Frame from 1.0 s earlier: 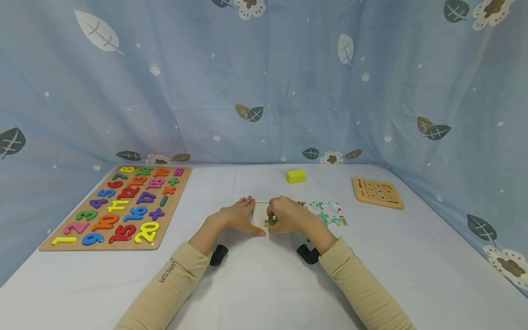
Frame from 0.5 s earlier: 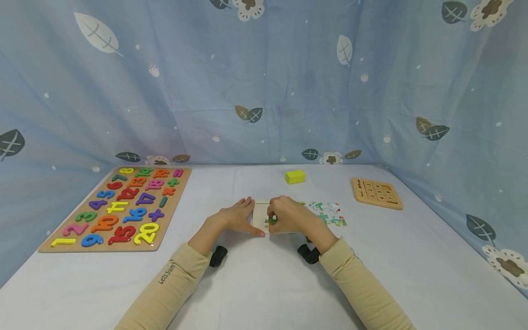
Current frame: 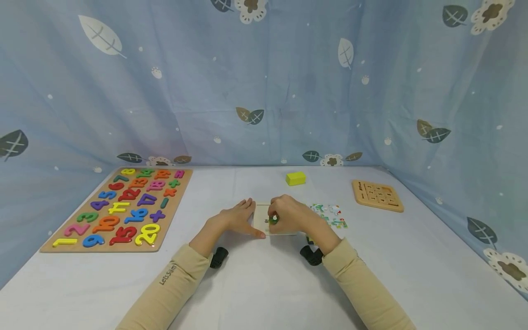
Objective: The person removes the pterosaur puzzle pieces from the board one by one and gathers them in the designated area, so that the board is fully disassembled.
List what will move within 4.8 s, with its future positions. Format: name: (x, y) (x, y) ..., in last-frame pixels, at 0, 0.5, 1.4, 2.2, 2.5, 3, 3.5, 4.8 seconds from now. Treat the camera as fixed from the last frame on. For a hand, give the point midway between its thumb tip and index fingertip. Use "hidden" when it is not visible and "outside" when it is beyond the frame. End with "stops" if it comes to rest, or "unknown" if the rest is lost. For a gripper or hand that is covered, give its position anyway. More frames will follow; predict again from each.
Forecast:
green jigsaw puzzle piece: (274, 220) (280, 220) (304, 224) (327, 232) (329, 234) (329, 236) stops
right hand: (269, 226) (277, 227) (300, 233) (324, 240) (326, 243) (325, 243) (298, 229) (282, 230)

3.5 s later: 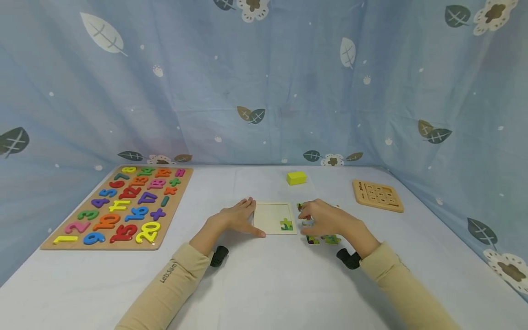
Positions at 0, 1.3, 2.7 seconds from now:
green jigsaw puzzle corner piece: (286, 225) (285, 222) (298, 219)
right hand: (299, 228) (282, 230) (293, 226)

